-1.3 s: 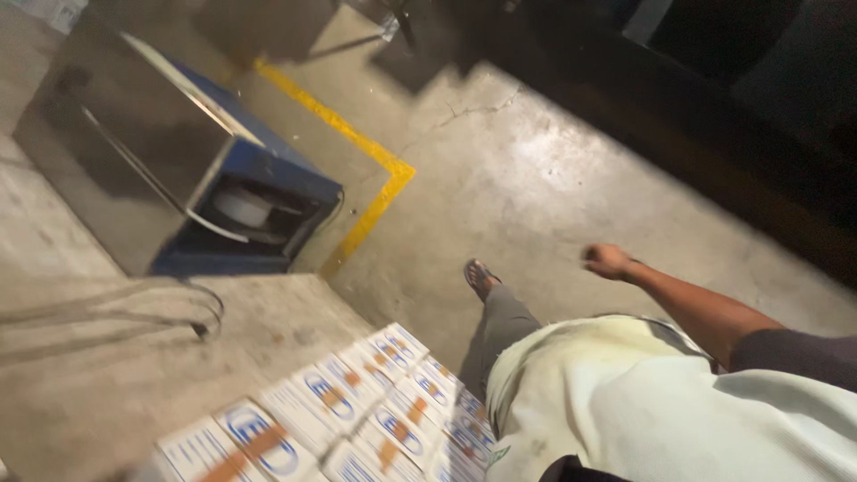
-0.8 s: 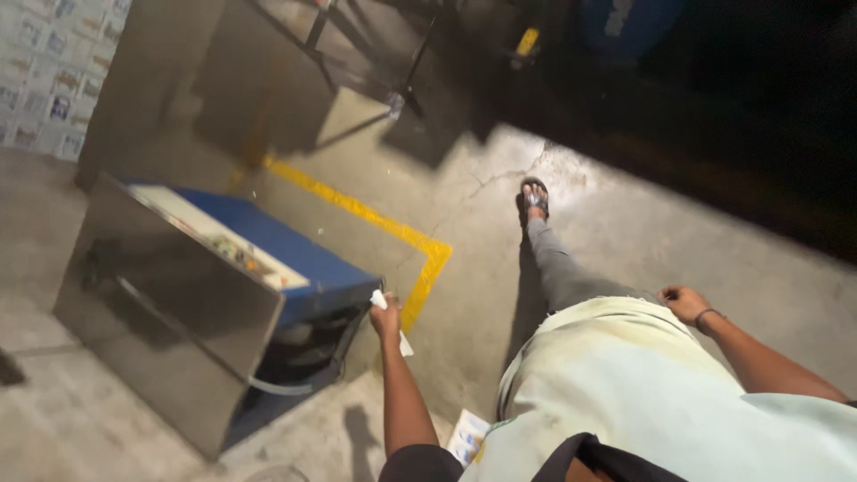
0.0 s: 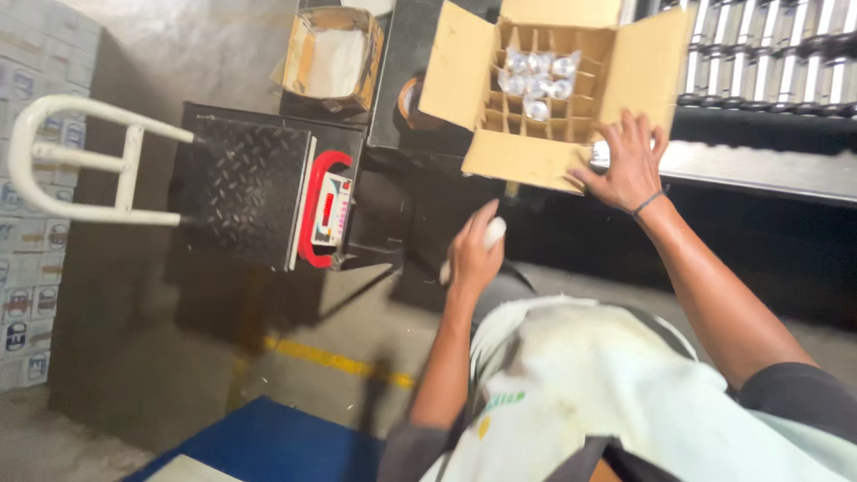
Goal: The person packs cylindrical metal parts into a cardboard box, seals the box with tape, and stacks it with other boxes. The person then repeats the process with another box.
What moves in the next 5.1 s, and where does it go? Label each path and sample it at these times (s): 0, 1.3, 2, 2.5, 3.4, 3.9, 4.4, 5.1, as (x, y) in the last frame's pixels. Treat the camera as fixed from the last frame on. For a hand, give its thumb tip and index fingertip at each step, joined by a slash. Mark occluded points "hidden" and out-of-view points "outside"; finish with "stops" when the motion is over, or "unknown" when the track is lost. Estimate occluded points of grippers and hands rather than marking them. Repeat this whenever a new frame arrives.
bundle of white plastic sleeves: (475, 249) (488, 165) (494, 149) (502, 153) (515, 170) (507, 177) (521, 157) (519, 146)
open cardboard box with dividers and metal parts: (546, 87) (584, 85) (584, 98) (586, 95) (590, 95) (589, 91) (587, 78) (575, 70)
left hand: (496, 233)/(493, 208) (530, 164)/(499, 115) (520, 155)/(524, 139) (528, 156)/(529, 143) (551, 161)/(540, 158) (542, 170)/(532, 163) (554, 146)/(544, 135) (551, 136)/(542, 133)
right hand: (573, 175)/(599, 129) (614, 197)/(631, 165) (597, 203)/(624, 156) (605, 197)/(622, 171) (639, 147)/(644, 138) (658, 136)/(662, 120) (570, 178)/(571, 156) (573, 77)/(585, 69)

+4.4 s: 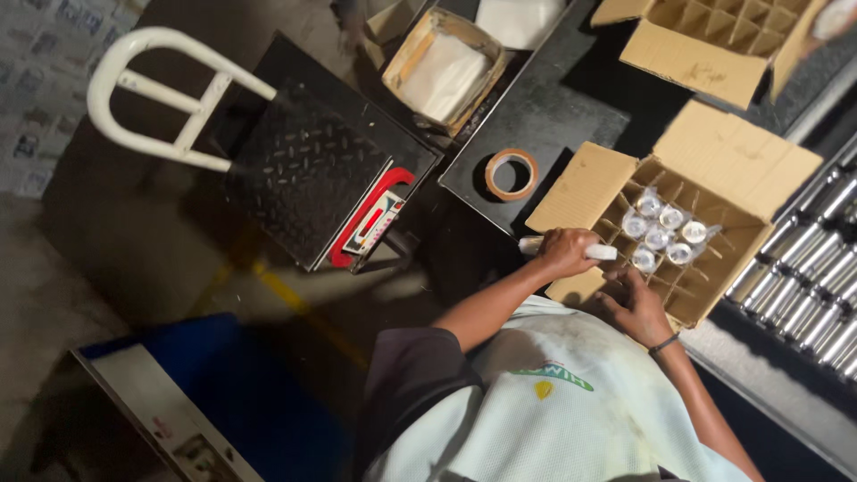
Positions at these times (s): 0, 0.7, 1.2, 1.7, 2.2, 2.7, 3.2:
bundle of white plastic sleeves: (568, 249) (572, 237) (576, 229) (577, 225) (554, 242) (539, 242) (565, 230)
open cardboard box with dividers and metal parts: (669, 234) (662, 218) stops
plastic-wrapped metal cylinder: hidden (667, 201) (656, 191) (656, 192) (650, 189) (657, 195) (613, 248)
left hand: (603, 257)/(599, 242) (606, 247)/(599, 238) (614, 240)/(605, 226) (619, 230)/(608, 221) (572, 218)/(589, 220) (564, 222)/(569, 216) (607, 214)/(607, 216)
right hand: (602, 294)/(614, 273) (656, 207)/(672, 201) (644, 175)/(681, 175) (644, 172)/(690, 178) (656, 168)/(686, 174) (653, 186)/(684, 172) (639, 236)/(651, 234)

